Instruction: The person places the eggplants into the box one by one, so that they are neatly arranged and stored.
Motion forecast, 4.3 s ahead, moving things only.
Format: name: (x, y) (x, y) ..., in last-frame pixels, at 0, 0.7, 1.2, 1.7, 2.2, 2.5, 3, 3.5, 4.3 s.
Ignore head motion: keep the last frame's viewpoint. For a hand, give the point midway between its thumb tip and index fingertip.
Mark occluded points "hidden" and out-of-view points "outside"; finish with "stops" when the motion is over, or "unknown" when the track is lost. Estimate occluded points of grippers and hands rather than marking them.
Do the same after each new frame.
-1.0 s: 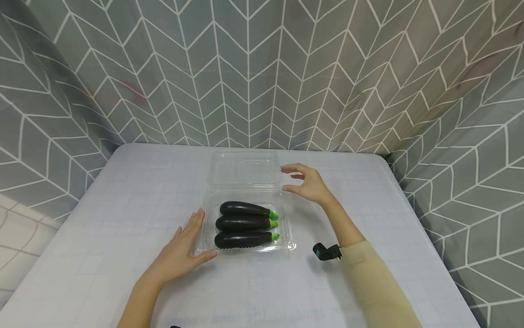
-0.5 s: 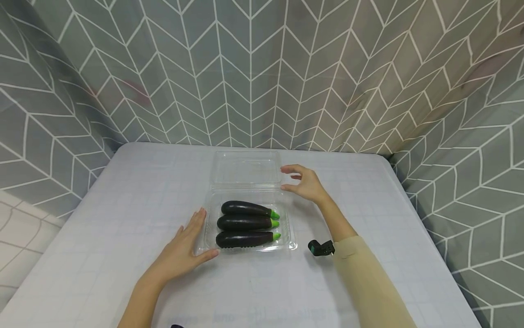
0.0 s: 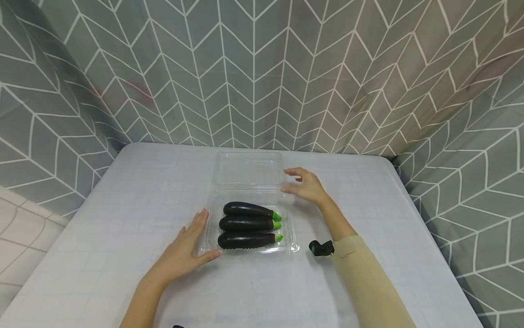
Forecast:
clear plastic clamshell box lid: (249, 170) (250, 167) (250, 160) (250, 167) (249, 192) (250, 201) (249, 214) stops
right hand: (282, 180) (282, 180) (285, 177) (291, 190) (296, 214) (297, 235) (296, 249) (297, 253) (298, 254)

